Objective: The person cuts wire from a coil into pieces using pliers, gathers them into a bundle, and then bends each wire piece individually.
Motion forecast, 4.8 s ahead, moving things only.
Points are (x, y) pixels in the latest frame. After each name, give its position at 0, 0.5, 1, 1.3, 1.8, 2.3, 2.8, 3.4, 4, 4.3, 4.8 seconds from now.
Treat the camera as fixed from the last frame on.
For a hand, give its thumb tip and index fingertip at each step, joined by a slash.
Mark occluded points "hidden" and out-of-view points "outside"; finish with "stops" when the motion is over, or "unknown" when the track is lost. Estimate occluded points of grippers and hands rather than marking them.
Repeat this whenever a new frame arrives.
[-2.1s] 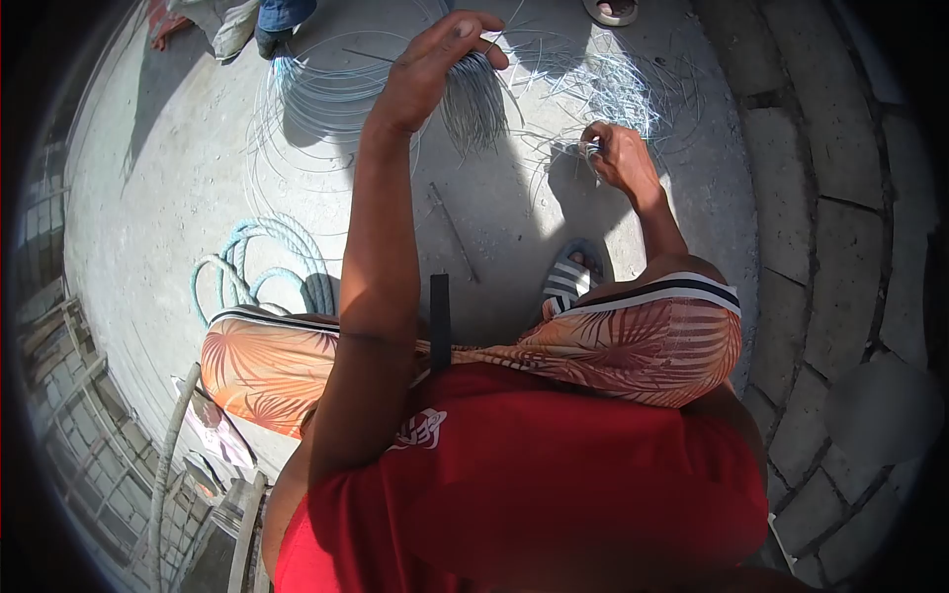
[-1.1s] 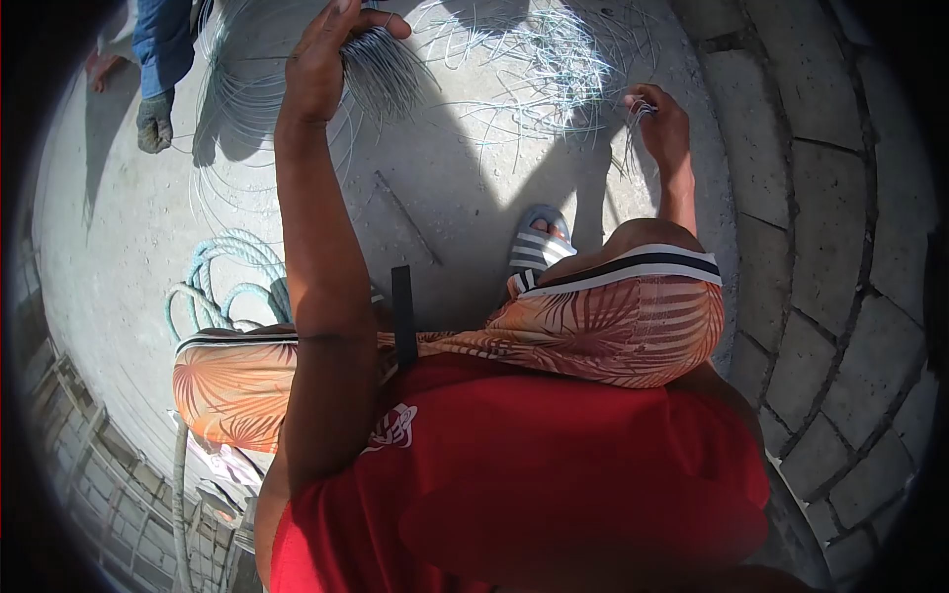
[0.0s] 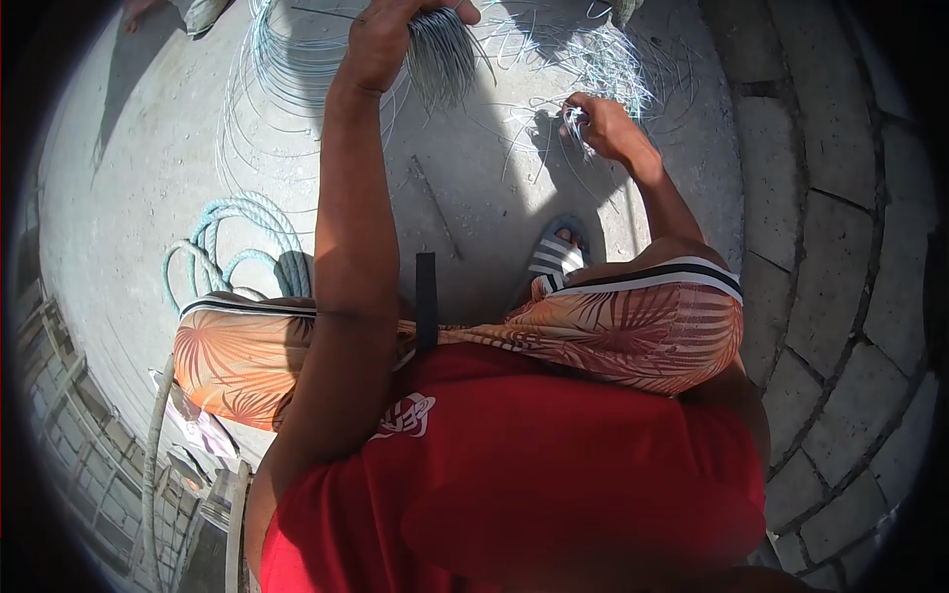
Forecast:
large bundle of cut wire pieces: (440, 47) (432, 49) (500, 50) (554, 96) (561, 109) (524, 62) (467, 47) (563, 94) (543, 70) (497, 45) (434, 64)
small bunch of cut wire pieces: (574, 122) (580, 114) (695, 105) (697, 39) (637, 29) hidden hidden hidden hidden hidden hidden
left hand: outside outside outside/(545, 0) (610, 54)/(600, 68) (615, 35)/(590, 28) outside/(557, 3) (478, 3)/outside (594, 85)/(601, 52) outside/(555, 17) outside outside
right hand: (576, 123)/(573, 114) (590, 119)/(585, 100) (706, 99)/(720, 84) (704, 33)/(708, 31) (645, 24)/(660, 8) (614, 59)/(619, 51) (536, 127)/(531, 121) (643, 31)/(634, 27) (615, 94)/(619, 78) (595, 103)/(595, 92) (600, 102)/(600, 93)

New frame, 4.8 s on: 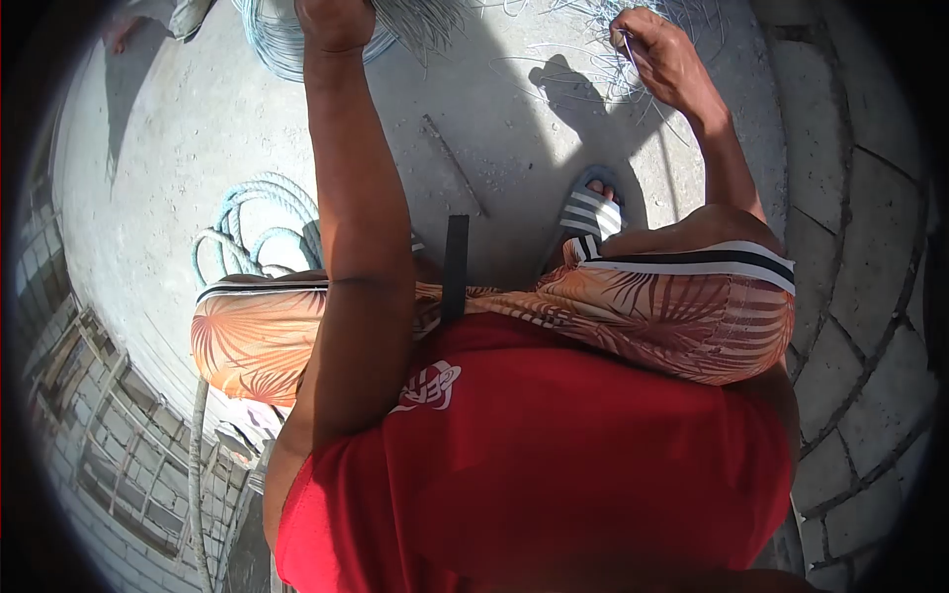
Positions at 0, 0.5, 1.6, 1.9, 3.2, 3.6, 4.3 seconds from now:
large bundle of cut wire pieces: (412, 18) (454, 15) outside (471, 2) outside (491, 6) (480, 4)
few thin wire pieces: hidden hidden hidden hidden (738, 94) (731, 89) (719, 82)
right hand: (616, 40)/(615, 30) (516, 65)/(517, 58) unknown

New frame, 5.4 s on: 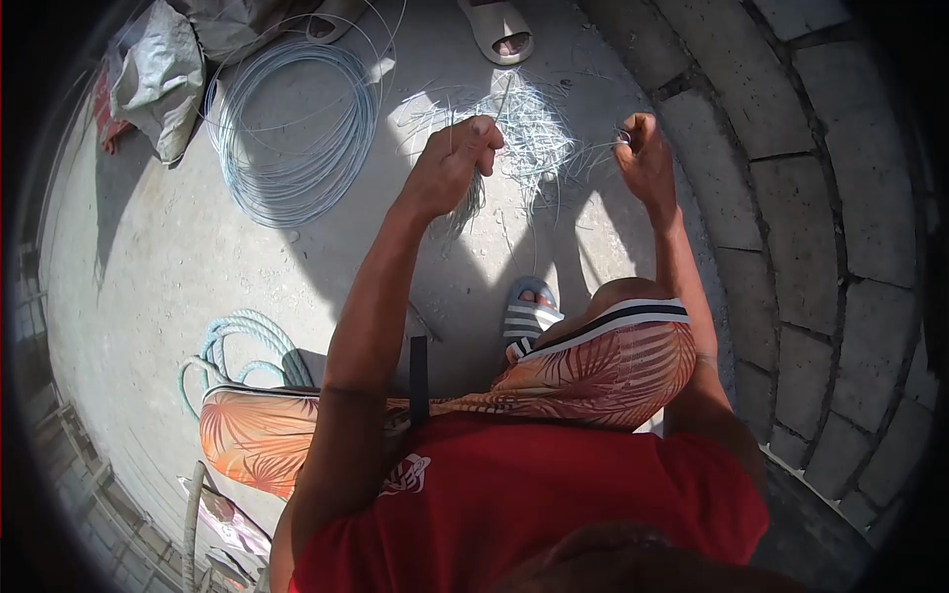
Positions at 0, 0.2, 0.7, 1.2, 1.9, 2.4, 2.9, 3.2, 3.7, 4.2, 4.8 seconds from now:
large bundle of cut wire pieces: (469, 193) (464, 217) (432, 214) (433, 192) (374, 154) (489, 232) (480, 219) (433, 206) (305, 221) (333, 181) (427, 150)
few thin wire pieces: (611, 142) (565, 94) (479, 70) hidden hidden hidden hidden hidden hidden hidden hidden
small bunch of cut wire pieces: hidden hidden hidden hidden hidden hidden hidden hidden hidden (458, 184) (562, 187)
left hand: (483, 117)/(497, 148) (508, 121)/(507, 162) (465, 112)/(465, 113) (458, 123)/(457, 136) (258, 95)/(337, 91) (526, 159)/(516, 198) (511, 152)/(513, 170) (410, 136)/(454, 154) (153, 202)/(262, 149) (207, 132)/(319, 108) (349, 54)/(439, 81)
right hand: (622, 141)/(629, 130) (576, 96)/(576, 75) (497, 67)/(501, 34) (509, 264)/(522, 261) (536, 238)/(538, 232) (555, 169)/(558, 145) (552, 155)/(551, 145) (448, 164)/(446, 155) (375, 211)/(364, 201) (483, 187)/(476, 181) (571, 171)/(576, 176)

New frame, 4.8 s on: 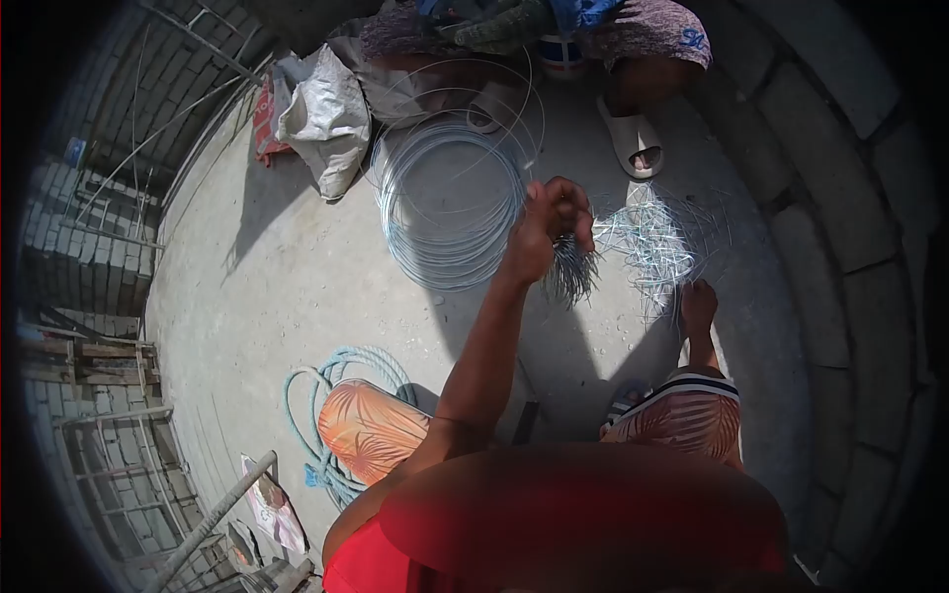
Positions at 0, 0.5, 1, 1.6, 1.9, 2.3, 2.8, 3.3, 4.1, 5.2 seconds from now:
large bundle of cut wire pieces: (571, 264) (564, 256) (574, 269) (582, 275) (583, 273) (582, 272) (575, 273) (571, 278) (583, 283) (583, 287)
small bunch of cut wire pieces: (678, 299) (733, 291) (743, 297) (749, 318) (689, 317) (701, 314) (741, 322) (690, 325) (726, 305) (703, 292)
left hand: (521, 180)/(583, 207) (514, 177)/(573, 203) (528, 185)/(578, 215) (549, 189)/(592, 221) (549, 188)/(593, 222) (552, 191)/(597, 221) (543, 191)/(585, 219) (539, 195)/(584, 223) (578, 202)/(607, 230) (624, 240)/(617, 253)
right hand: (687, 284)/(691, 290) (738, 285)/(740, 280) (759, 280)/(753, 273) (749, 294)/(747, 285) (694, 318)/(696, 308) (706, 315)/(708, 311) (739, 313)/(735, 310) (694, 328)/(697, 319) (727, 324)/(735, 319) (714, 293)/(708, 279)

